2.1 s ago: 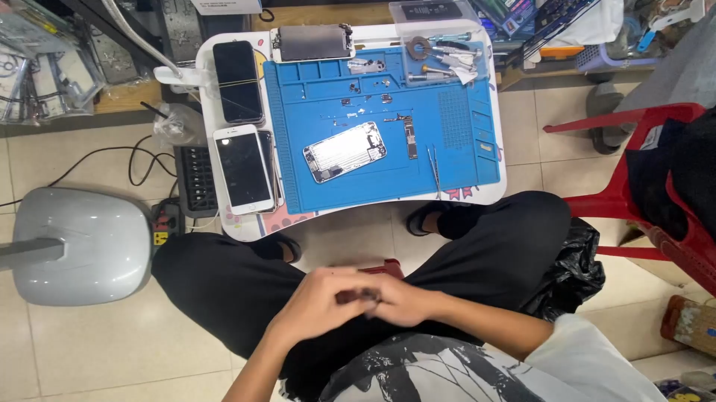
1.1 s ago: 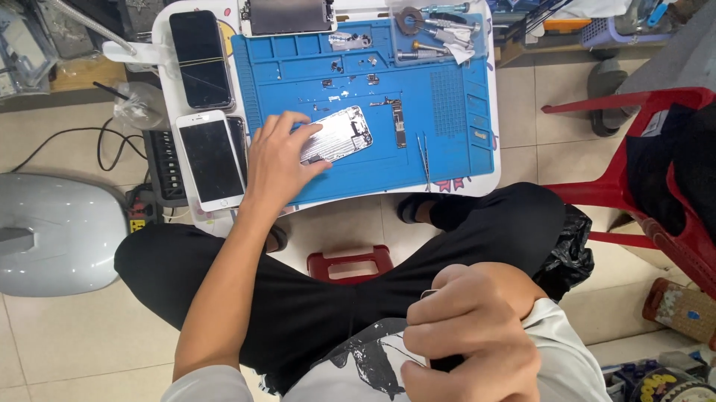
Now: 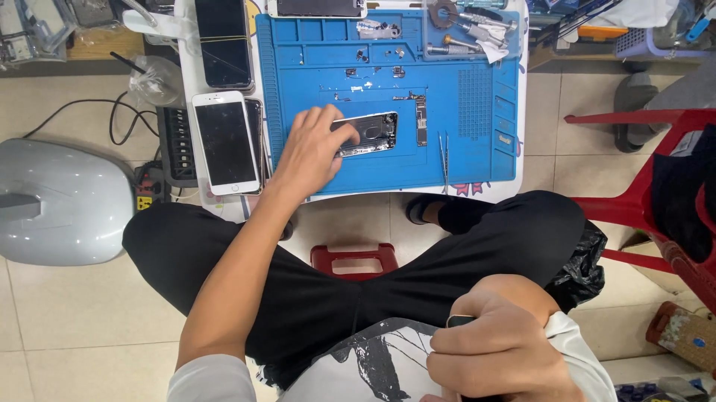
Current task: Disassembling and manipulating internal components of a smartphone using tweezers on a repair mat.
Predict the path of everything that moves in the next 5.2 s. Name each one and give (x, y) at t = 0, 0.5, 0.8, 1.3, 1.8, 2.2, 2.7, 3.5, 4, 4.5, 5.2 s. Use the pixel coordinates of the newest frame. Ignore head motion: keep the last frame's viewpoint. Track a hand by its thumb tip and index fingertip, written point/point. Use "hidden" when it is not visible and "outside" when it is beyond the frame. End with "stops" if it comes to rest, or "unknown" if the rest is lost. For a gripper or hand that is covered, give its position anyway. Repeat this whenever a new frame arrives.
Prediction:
open smartphone housing: (354, 136) (357, 134) (357, 132) (356, 135) (355, 135) (356, 132) (354, 131) (354, 121) (360, 120) (352, 115) (351, 116)
metal tweezers: (444, 159) (444, 159) (444, 159) (444, 159) (444, 159) (444, 159) (444, 159) (390, 156) (393, 151) (415, 144) (409, 133)
small black handheld device: (465, 355) (465, 356) (412, 360) (346, 226) hidden hidden hidden hidden hidden hidden hidden
left hand: (337, 157)/(352, 140) (336, 143)/(349, 141) (363, 151)/(359, 134) (368, 143)/(377, 114) (369, 143)/(378, 116) (365, 139)/(380, 112) (358, 140)/(379, 109) (348, 137)/(365, 103) (353, 132)/(369, 104) (347, 127)/(357, 99) (349, 135)/(354, 102)
right hand: (419, 348)/(506, 390) (439, 336)/(522, 398) (395, 399)/(393, 399) (344, 223)/(360, 227) (352, 194)/(365, 197) (364, 191)/(374, 193) (453, 155)/(465, 160) (374, 156)/(385, 152) (394, 155)/(389, 155) (399, 138)/(396, 129) (395, 128)/(393, 130)

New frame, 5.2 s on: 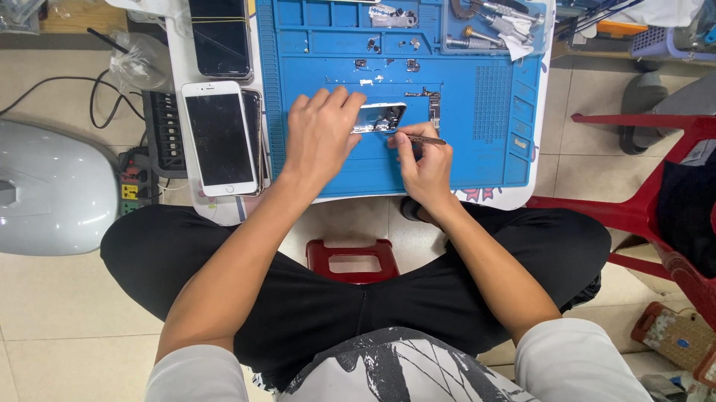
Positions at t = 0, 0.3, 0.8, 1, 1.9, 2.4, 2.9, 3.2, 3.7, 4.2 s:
metal tweezers: (416, 137) (413, 139) (420, 135) (418, 133) (429, 134) (421, 139) (419, 137) (408, 140) (419, 139) (448, 131)
left hand: (352, 137)/(360, 103) (356, 138)/(360, 104) (357, 136)/(362, 103) (356, 135)/(362, 104) (356, 130)/(357, 109) (351, 123)/(353, 112) (358, 129)/(360, 99) (335, 123)/(350, 119) (334, 124)/(353, 116) (351, 116)/(366, 96)
right hand: (403, 133)/(401, 135) (398, 134)/(396, 136) (403, 132)/(401, 133) (401, 130)/(399, 130) (409, 137)/(405, 141) (406, 142)/(404, 154) (402, 135)/(401, 134) (394, 138)/(391, 138) (403, 134)/(400, 139) (433, 124)/(430, 127)

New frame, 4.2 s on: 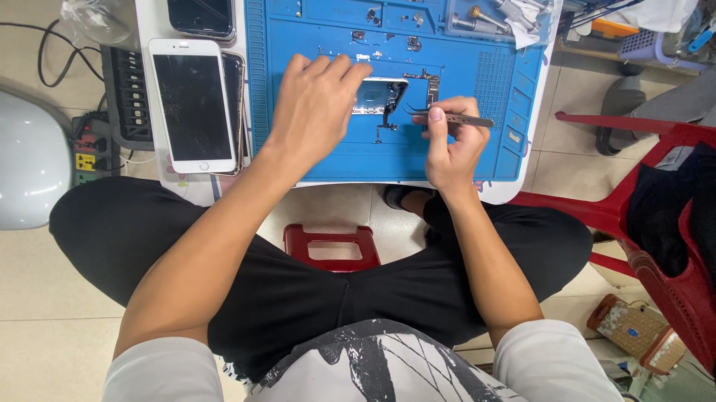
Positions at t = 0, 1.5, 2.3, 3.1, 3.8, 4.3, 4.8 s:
metal tweezers: (453, 118) (412, 137) (403, 136) (401, 146) (415, 132) (412, 105) (403, 110)
left hand: (346, 93)/(365, 72) (333, 83)/(374, 59) (340, 89)/(362, 84) (350, 85)/(360, 89) (364, 114)/(365, 107) (367, 111)/(366, 114) (365, 112)/(362, 112)
right hand: (438, 109)/(432, 112) (397, 137)/(395, 137) (389, 137)/(387, 137) (387, 123)/(383, 122) (398, 123)/(397, 125) (398, 107)/(398, 111) (408, 102)/(396, 110)

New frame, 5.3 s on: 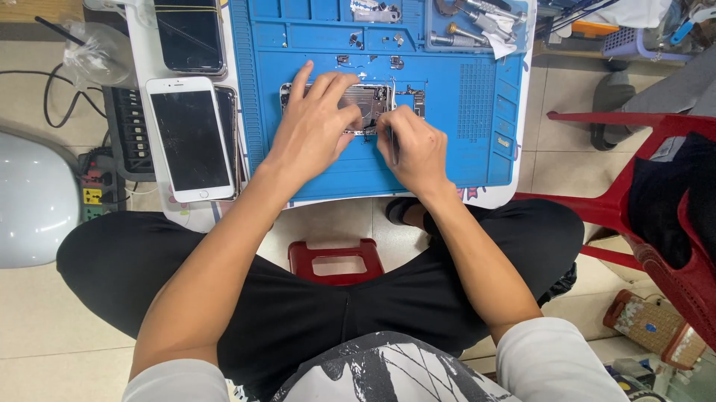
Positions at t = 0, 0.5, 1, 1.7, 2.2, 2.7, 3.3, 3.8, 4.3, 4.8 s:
metal tweezers: (393, 125) (401, 116) (400, 116) (396, 118) (394, 116) (416, 105) (408, 109) stops
right hand: (391, 125)/(386, 132) (395, 123)/(391, 123) (394, 126)/(389, 125) (392, 126)/(386, 123) (390, 123)/(385, 123) (399, 113)/(403, 109) (390, 119)/(398, 120) (388, 122)/(399, 120) stops

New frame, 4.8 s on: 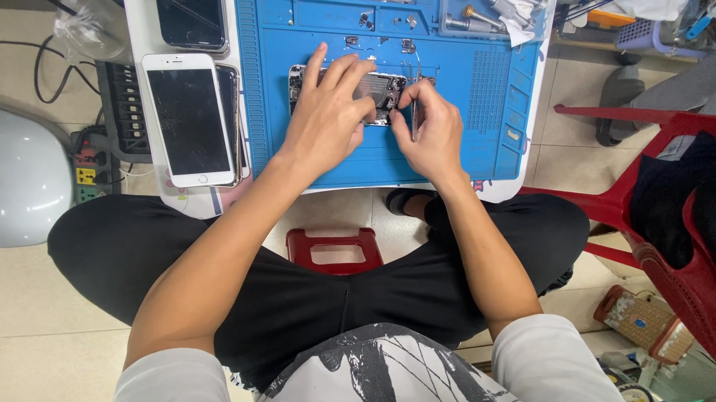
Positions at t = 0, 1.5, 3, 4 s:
metal tweezers: (416, 98) (416, 103) (444, 110) (418, 126)
left hand: (356, 120)/(363, 120) (350, 105)/(371, 97) (362, 113)/(368, 95) (362, 111)/(367, 96)
right hand: (396, 114)/(406, 110) (401, 115)/(406, 112) (447, 114)/(438, 76) (402, 121)/(395, 124)

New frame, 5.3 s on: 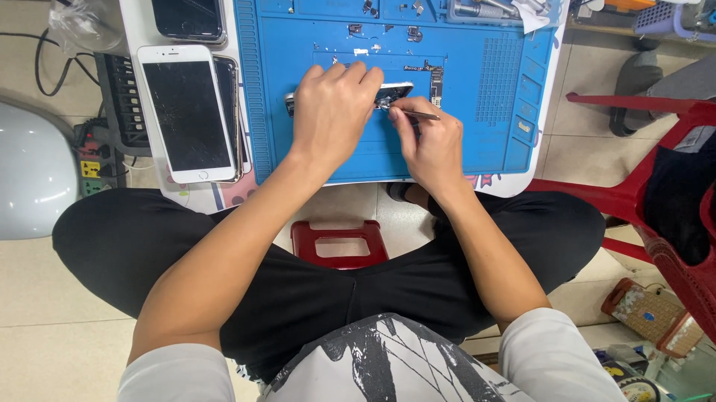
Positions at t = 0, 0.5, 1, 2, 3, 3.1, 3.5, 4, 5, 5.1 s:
metal tweezers: (412, 113) (430, 116) (416, 118) (416, 118) (417, 117) (417, 117) (417, 118) (408, 122) stops

